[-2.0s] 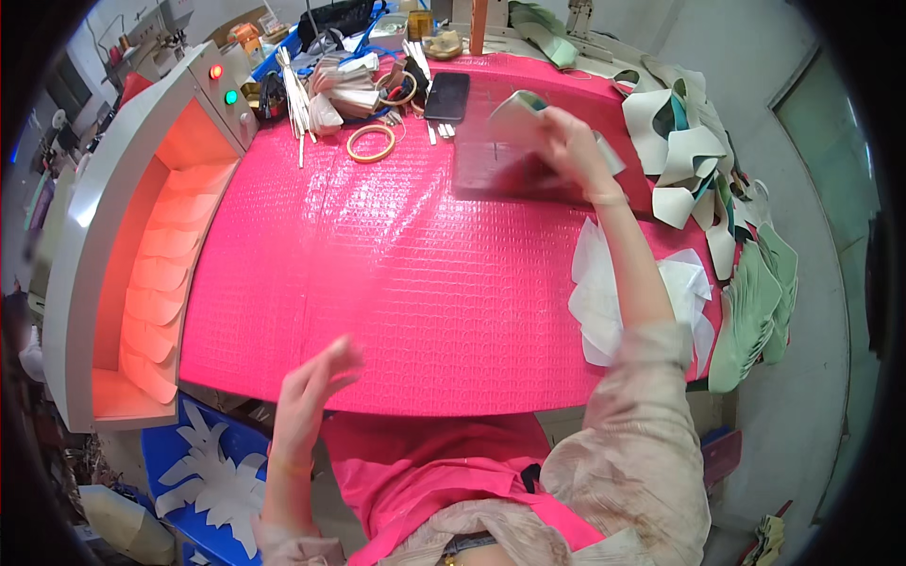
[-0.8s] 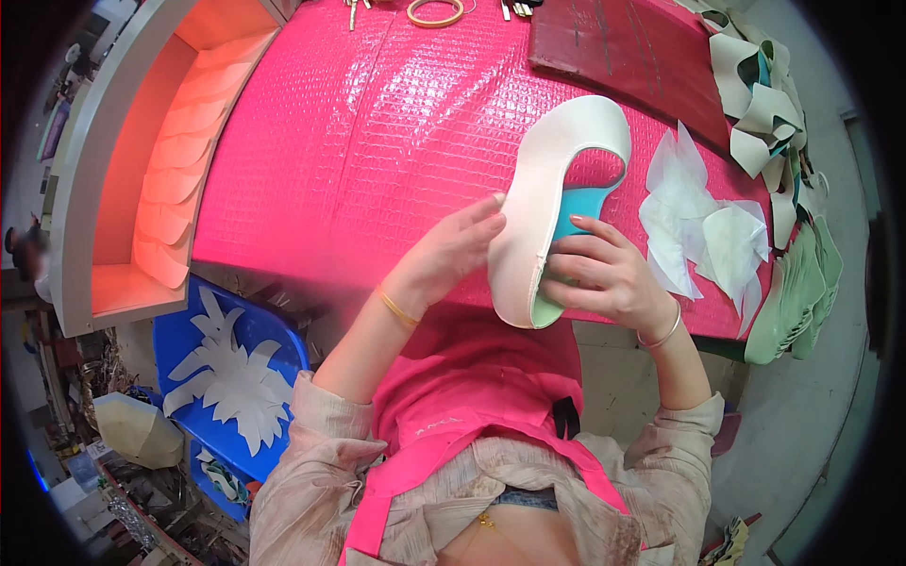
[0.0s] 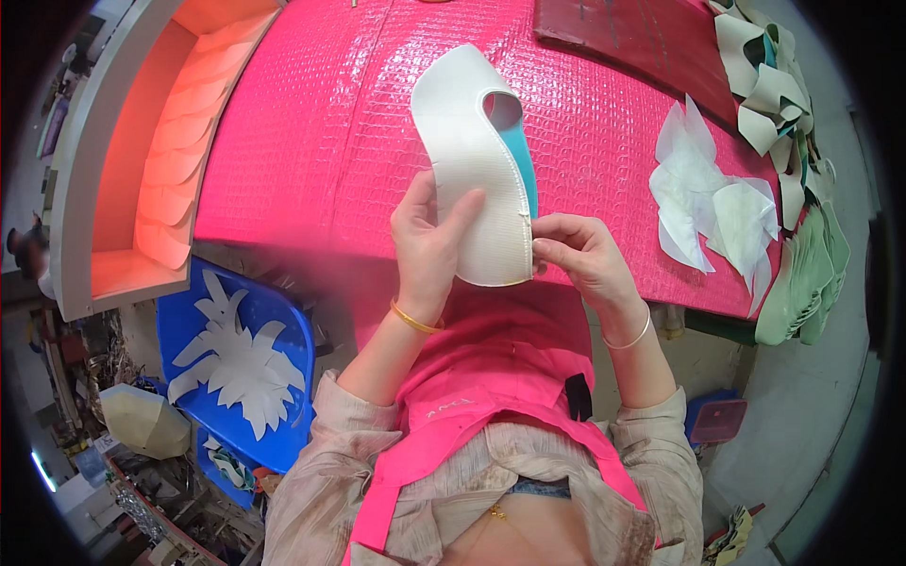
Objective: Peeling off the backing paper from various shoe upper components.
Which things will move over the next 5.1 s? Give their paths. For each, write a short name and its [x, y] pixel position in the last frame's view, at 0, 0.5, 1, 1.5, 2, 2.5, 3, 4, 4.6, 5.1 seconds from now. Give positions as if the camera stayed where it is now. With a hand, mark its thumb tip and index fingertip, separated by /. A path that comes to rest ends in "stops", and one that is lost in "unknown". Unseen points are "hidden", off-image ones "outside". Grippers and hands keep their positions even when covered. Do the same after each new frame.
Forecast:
white shoe upper with teal and green lining: [474, 163] [470, 173] [473, 172] [468, 173] [490, 246] [497, 202] [534, 172] stops
left hand: [477, 193]/[467, 173] [486, 220]/[460, 188] [522, 243]/[479, 193] [514, 241]/[492, 197] [483, 254]/[498, 227] [447, 146]/[441, 120] [678, 245]/[697, 232] [689, 278]/[706, 260] stops
right hand: [538, 242]/[518, 228] [531, 250]/[525, 250] [554, 253]/[562, 253] [550, 250]/[561, 260] [599, 266]/[596, 205] [681, 193]/[677, 184] [743, 258]/[743, 250] [732, 261]/[733, 263] [730, 270]/[732, 265] [733, 273]/[731, 265]

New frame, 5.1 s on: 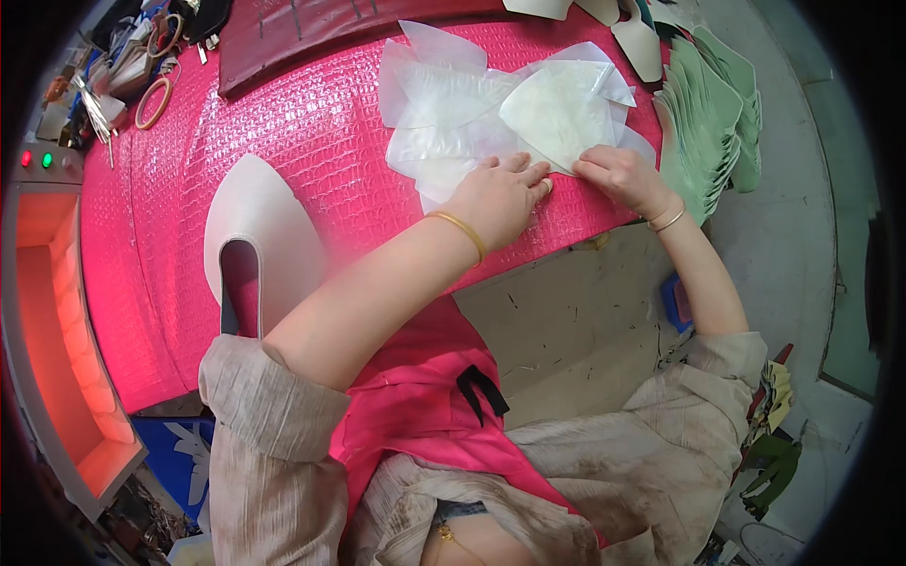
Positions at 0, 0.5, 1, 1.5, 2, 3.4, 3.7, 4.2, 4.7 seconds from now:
white shoe upper with teal and green lining: [269, 250] [269, 250] [269, 250] [269, 250] [269, 250] [296, 325] [302, 320] [282, 325] [189, 216]
thin white triangular adhesive toe piece: [555, 115] [551, 110] [549, 101] outside [317, 159] [269, 281] [282, 273] [251, 288] [170, 177]
left hand: [529, 220]/[546, 182] [527, 216]/[545, 181] [527, 211]/[537, 182] [528, 80]/[522, 109] [224, 166]/[243, 181] [243, 304]/[224, 287] [260, 302]/[240, 265] [250, 383]/[238, 353] [99, 261]/[98, 250]
right hand: [591, 176]/[584, 168] [574, 148]/[576, 143] [569, 115]/[563, 112] outside [354, 138]/[345, 130] [257, 267]/[282, 258] [307, 284]/[315, 249] [285, 318]/[252, 292] [162, 172]/[141, 157]

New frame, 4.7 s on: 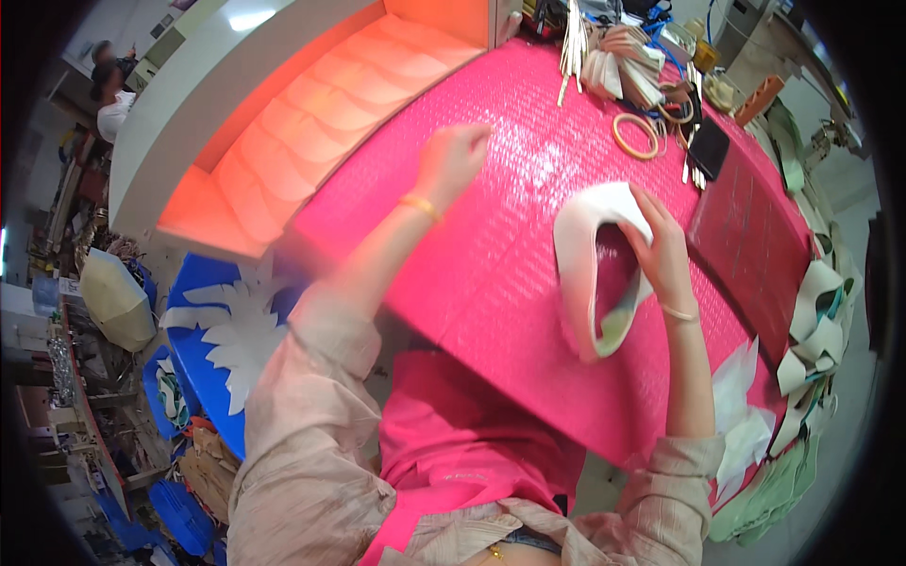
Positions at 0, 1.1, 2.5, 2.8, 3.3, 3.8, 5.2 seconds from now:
white shoe upper with teal and green lining: [592, 255] [592, 266] [677, 249] [675, 251] [663, 278] [659, 305] [632, 265]
cream curved heel stiffener: hidden [415, 40] [730, 357] [728, 360] [736, 327] [744, 328] [647, 339]
left hand: [484, 136]/[489, 127] [448, 38]/[439, 34] [699, 321]/[688, 345] [705, 317]/[705, 341] [760, 294]/[743, 294] [795, 251]/[774, 292] [600, 383]/[614, 351]
right hand: [637, 225]/[641, 192] [681, 278]/[674, 269] [731, 378]/[753, 344] [729, 371]/[751, 337] [689, 385]/[766, 355] [694, 366]/[747, 322] [685, 295]/[687, 283]

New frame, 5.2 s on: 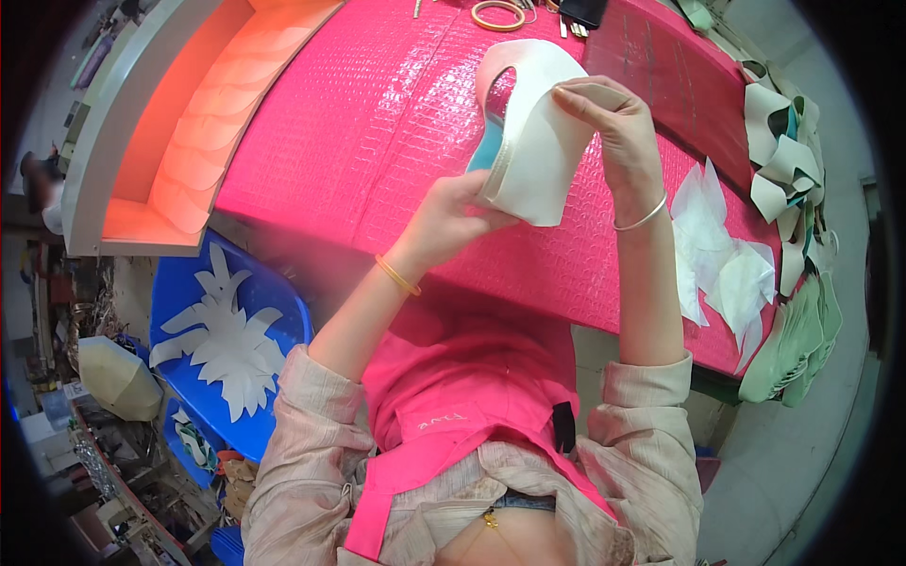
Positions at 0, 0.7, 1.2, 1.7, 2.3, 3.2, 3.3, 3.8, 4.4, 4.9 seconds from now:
white shoe upper with teal and green lining: [521, 113] [515, 126] [528, 147] [502, 104] [517, 122] [524, 129] [510, 129] [478, 123] [443, 106] [420, 60]
cream curved heel stiffener: [545, 158] [523, 189] [544, 174] [495, 119] [504, 144] [549, 167] [543, 160] [476, 108] hidden hidden
left hand: [518, 224]/[522, 188] [528, 192]/[524, 149] [510, 227]/[509, 223] [444, 68]/[474, 89] [459, 89]/[488, 112] [559, 238]/[561, 222] [554, 233]/[562, 219] [464, 163]/[461, 155] [381, 114]/[371, 115] [288, 49]/outside
right hand: [559, 95]/[560, 88] [526, 98]/[561, 80] [579, 84]/[569, 102] [499, 183]/[499, 153] [529, 182]/[508, 181] [608, 142]/[564, 167] [604, 132]/[558, 150] [479, 155]/[474, 139] [496, 99]/[507, 81] [580, 139]/[577, 133]

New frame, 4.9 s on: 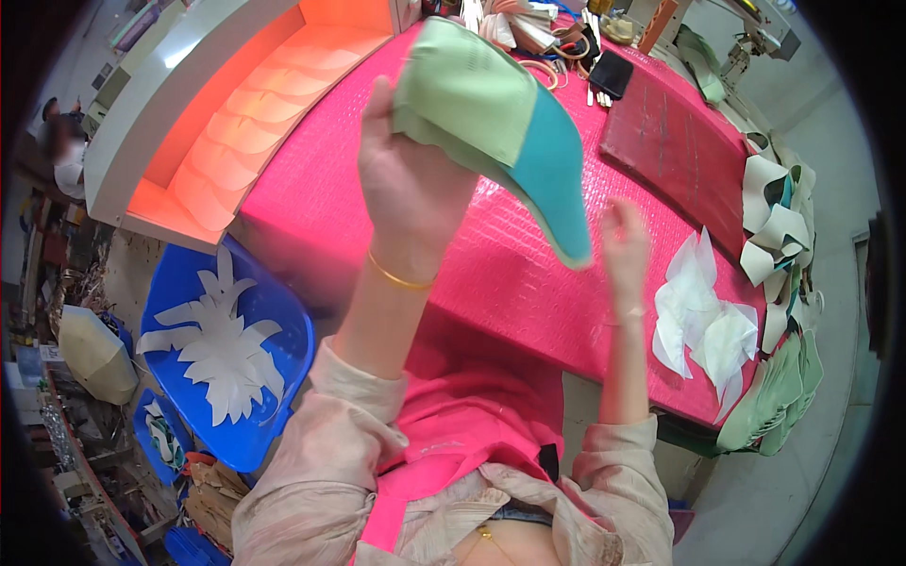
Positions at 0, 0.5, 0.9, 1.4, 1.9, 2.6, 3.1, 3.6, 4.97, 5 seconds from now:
white shoe upper with teal and green lining: [495, 127] [626, 244] [584, 183] [580, 203] [561, 214] [518, 226] [539, 229] [536, 260] [497, 238] [497, 238]
left hand: [384, 85]/[456, 48] [558, 131]/[603, 152] [562, 234]/[587, 215] [545, 240]/[583, 220] [540, 293]/[560, 262] [544, 285]/[551, 255] [542, 267]/[552, 254] [512, 301]/[517, 293] [537, 309]/[544, 279] [539, 308]/[546, 279]
right hand: [599, 207]/[596, 201] [679, 124]/[646, 126] [650, 123]/[642, 142] [620, 118]/[616, 134] [593, 126]/[595, 143] [580, 249]/[552, 212] [609, 256]/[605, 250] [575, 299]/[567, 289] [556, 264]/[555, 245] [558, 263]/[555, 244]

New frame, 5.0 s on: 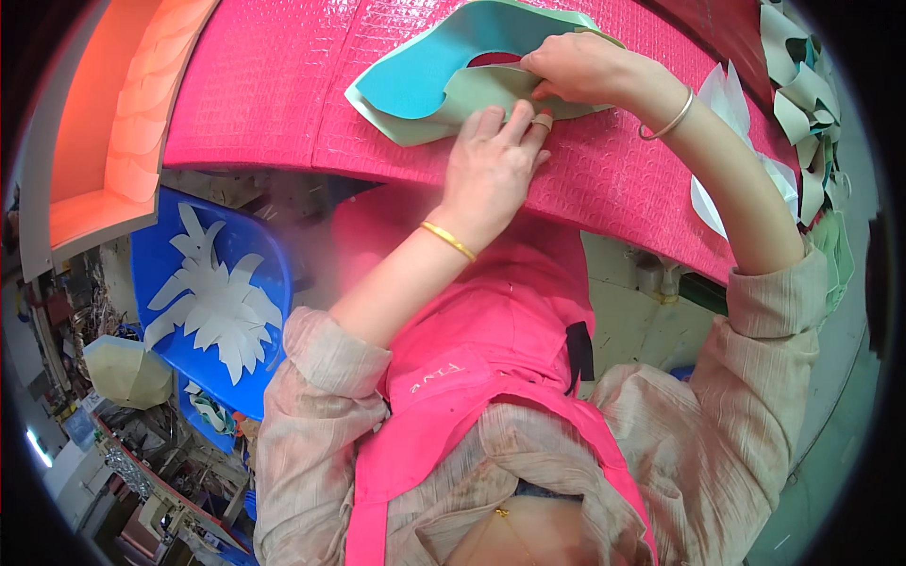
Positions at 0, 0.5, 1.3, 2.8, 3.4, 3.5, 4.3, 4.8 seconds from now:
white shoe upper with teal and green lining: [460, 78] [467, 76] [628, 43] [613, 68] [577, 67] [597, 69] [548, 65] [565, 67]
left hand: [537, 157]/[539, 118] [572, 152]/[573, 117] [586, 129]/[579, 122] [518, 166]/[514, 154] [543, 160]/[549, 131] [551, 163]/[559, 130] [512, 175]/[521, 136] [533, 170]/[545, 128]
right hand: [551, 98]/[543, 75] [583, 91]/[570, 74] [656, 103]/[630, 71] [578, 123]/[562, 99] [558, 103]/[540, 83] [559, 103]/[541, 75] [533, 99]/[520, 83] [550, 95]/[539, 83]

